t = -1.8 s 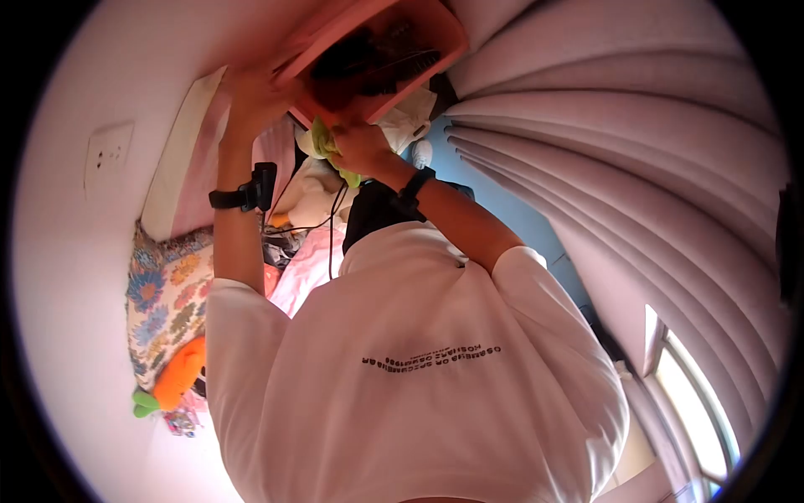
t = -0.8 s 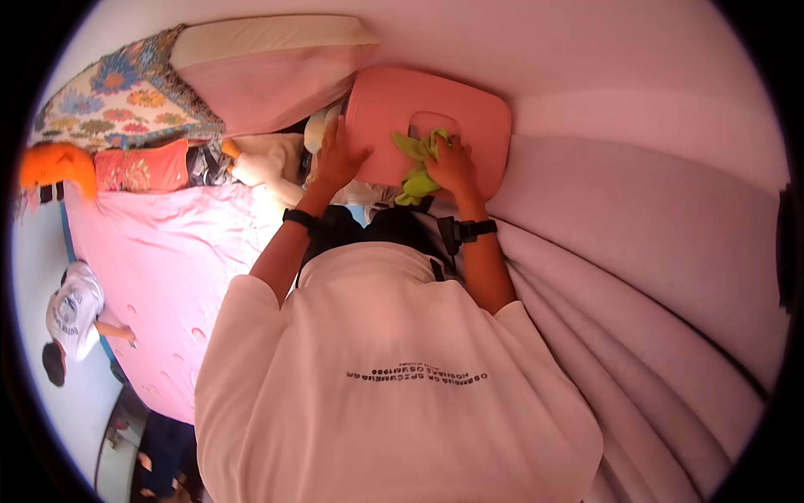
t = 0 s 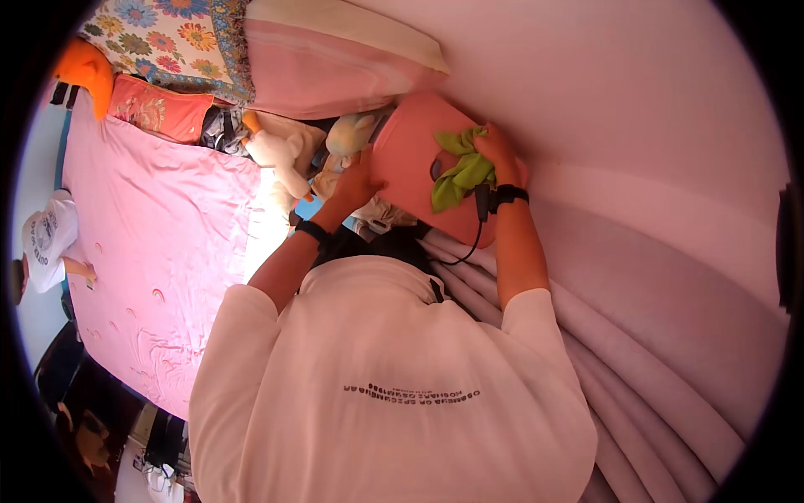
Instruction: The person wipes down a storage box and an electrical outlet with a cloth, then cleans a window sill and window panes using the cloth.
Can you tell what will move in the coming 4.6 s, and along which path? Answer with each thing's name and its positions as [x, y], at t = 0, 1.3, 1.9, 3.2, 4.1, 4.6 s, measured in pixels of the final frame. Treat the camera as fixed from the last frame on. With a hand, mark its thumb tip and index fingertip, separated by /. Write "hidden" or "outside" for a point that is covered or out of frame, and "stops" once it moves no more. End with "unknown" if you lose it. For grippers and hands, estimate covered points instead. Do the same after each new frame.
green cloth: [460, 167] [414, 112] [418, 114] [429, 178] [497, 219] [444, 188]
pink storage box lid with handle: [442, 167] [424, 202] [427, 201] [441, 174] [449, 173] [451, 166]
left hand: [383, 182]/[368, 140] [355, 219]/[355, 188] [361, 212]/[359, 185] [374, 162]/[360, 148] [378, 158]/[363, 147] [379, 158]/[374, 134]
right hand: [479, 135]/[482, 127] [422, 111]/[422, 88] [427, 103]/[433, 90] [434, 189]/[440, 168] [513, 203]/[500, 207] [447, 184]/[466, 169]

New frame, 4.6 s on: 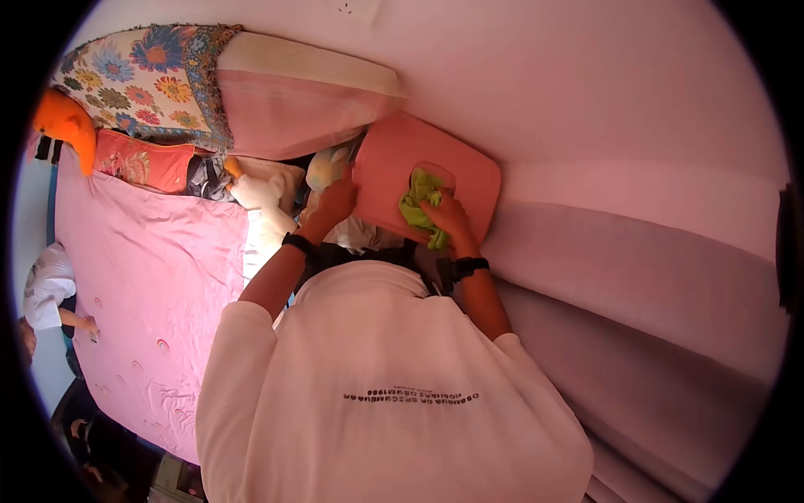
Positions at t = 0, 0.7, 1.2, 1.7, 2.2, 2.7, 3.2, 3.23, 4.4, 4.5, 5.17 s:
green cloth: [422, 205] [390, 164] [404, 158] [460, 176] [408, 181] [460, 236] [367, 305] [368, 317] [386, 488] [392, 499] outside
left hand: [357, 187]/[349, 164] [361, 209]/[361, 168] [370, 209]/[363, 166] [369, 209]/[363, 167] [369, 210]/[362, 167] [368, 213]/[365, 170] [371, 207]/[368, 169] [371, 211]/[367, 175] [403, 483]/[408, 488] [409, 488]/[415, 495] [418, 488]/[442, 493]
right hand: [423, 201]/[440, 184] [386, 157]/[397, 133] [377, 153]/[383, 135] [444, 162]/[461, 148] [384, 182]/[410, 153] [442, 236]/[471, 224] [366, 300]/[369, 279] [366, 312]/[372, 291] [391, 495]/[389, 498] [401, 501]/outside outside

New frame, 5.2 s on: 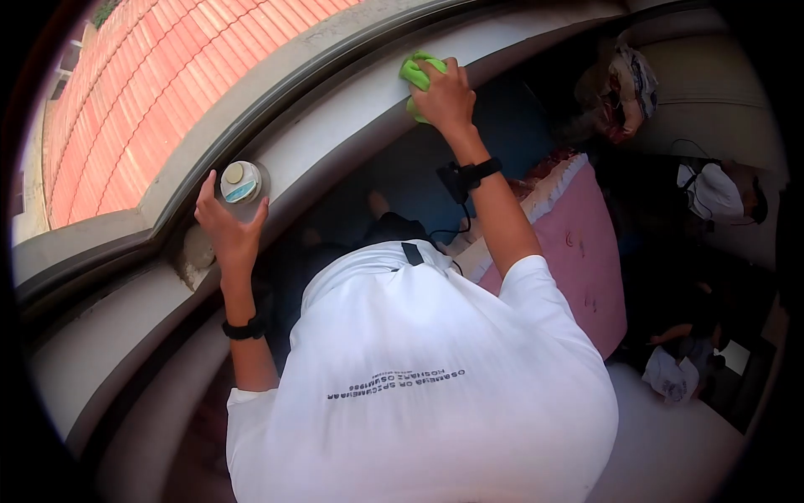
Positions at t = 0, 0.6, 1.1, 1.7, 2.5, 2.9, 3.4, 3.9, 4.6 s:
green cloth: [421, 77] [316, 152] [401, 94] [244, 204] [240, 207] [300, 133] [273, 162] [487, 64] [488, 63]
small bottle with white and blue top: [242, 184] [238, 192] [240, 186] [192, 232] stops
left hand: [260, 197]/[213, 169] [264, 180]/[208, 167] [260, 182]/[209, 166] [214, 224]/[156, 222] [212, 228]/[156, 226] [211, 233]/[159, 223] [211, 233]/[164, 224] [208, 223]/[165, 228] [203, 194]/[186, 191]
right hand: [427, 78]/[432, 57] [330, 161]/[322, 133] [389, 93]/[401, 67] [263, 218]/[250, 194] [253, 222]/[240, 199] [297, 145]/[301, 115] [274, 179]/[267, 147] [475, 50]/[488, 34] [480, 52]/[489, 35]

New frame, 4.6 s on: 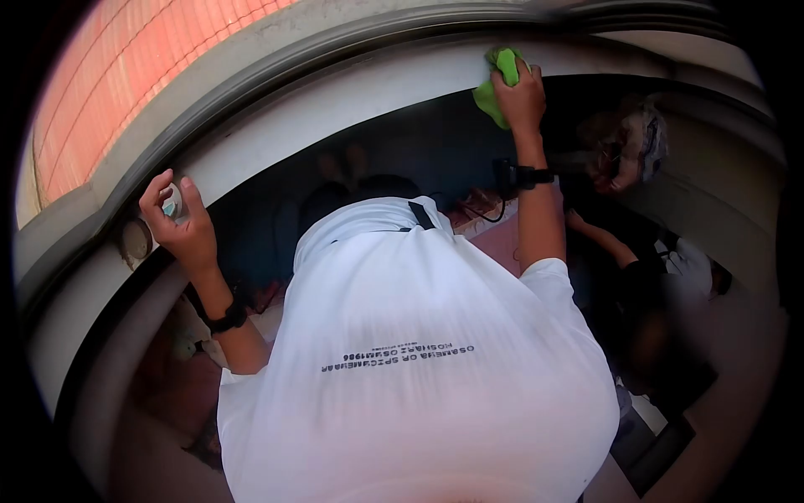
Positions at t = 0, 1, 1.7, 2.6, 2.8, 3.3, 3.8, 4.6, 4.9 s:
green cloth: [498, 83] [515, 54] [423, 76] [518, 66] [523, 31] [427, 41] [567, 25] [541, 39] [536, 35]
left hand: [185, 175]/[168, 171] [516, 105]/[527, 60] [413, 135]/[394, 80] [507, 106]/[533, 73] [525, 70]/[561, 51] [421, 81]/[435, 42] [558, 55]/[583, 33] unknown
right hand: [493, 70]/[509, 55] [505, 75]/[510, 57] [399, 99]/[397, 77] [498, 98]/[521, 62] [507, 57]/[533, 32] [425, 80]/[436, 43] [545, 38]/[568, 30] [532, 41]/[557, 31] [523, 42]/[546, 33]

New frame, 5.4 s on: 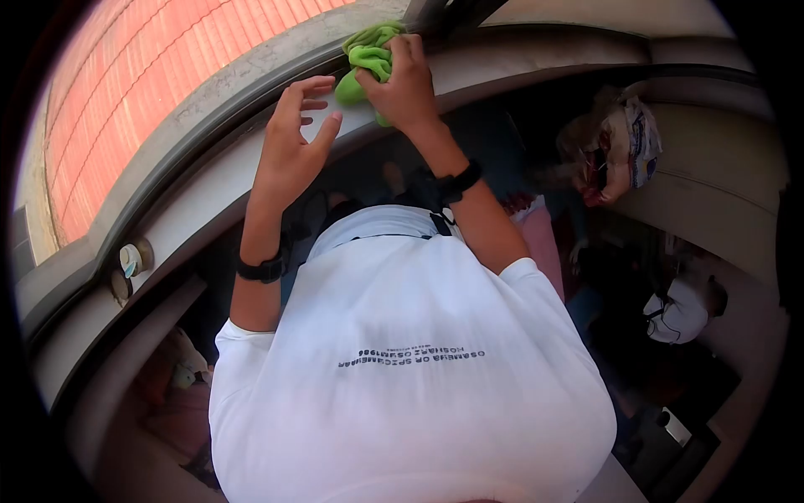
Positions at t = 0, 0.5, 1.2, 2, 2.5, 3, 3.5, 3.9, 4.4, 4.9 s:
green cloth: [369, 63] [295, 124] [281, 160] [465, 74] [300, 138] [477, 67] [579, 63] [443, 84] [219, 201] [297, 156]
left hand: [339, 114]/[328, 75] [287, 154]/[287, 125] [291, 189]/[271, 159] [459, 110]/[456, 82] [314, 185]/[295, 160] [479, 105]/[469, 73] [573, 90]/[570, 76] [459, 123]/[439, 110] [243, 229]/[219, 235] [313, 171]/[296, 162]
right hand: [359, 69]/[384, 47] [304, 140]/[310, 105] [306, 181]/[299, 147] [464, 107]/[463, 71] [311, 174]/[292, 152] [490, 99]/[488, 71] [587, 82]/[593, 64] [456, 101]/[436, 82] [242, 212]/[206, 202] [324, 161]/[295, 160]

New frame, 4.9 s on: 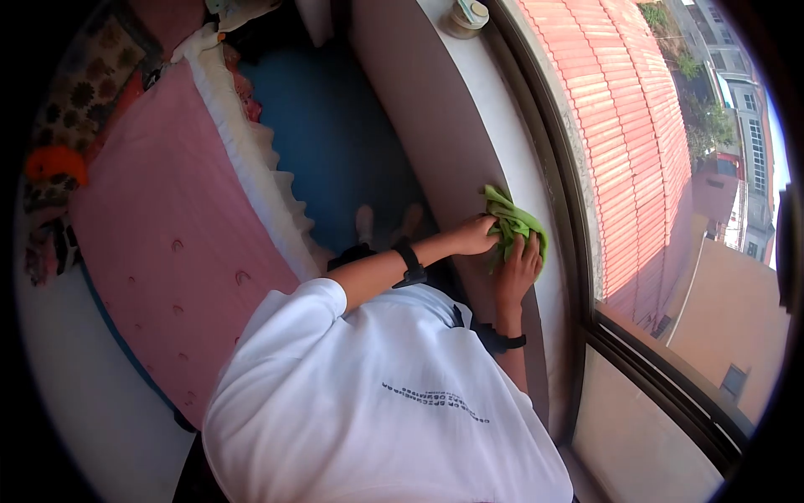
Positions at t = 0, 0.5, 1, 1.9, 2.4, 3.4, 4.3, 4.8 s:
green cloth: [514, 224] [487, 128] [500, 122] [521, 176] [709, 136] hidden hidden outside
left hand: [497, 234]/[499, 213] [481, 135]/[455, 118] [488, 143]/[483, 108] [508, 174]/[522, 158] [705, 118]/[713, 76] unknown
right hand: [509, 249]/[520, 229] [491, 172]/[498, 137] [506, 185]/[517, 142] [534, 256]/[545, 249] [685, 151]/[709, 168] outside unknown

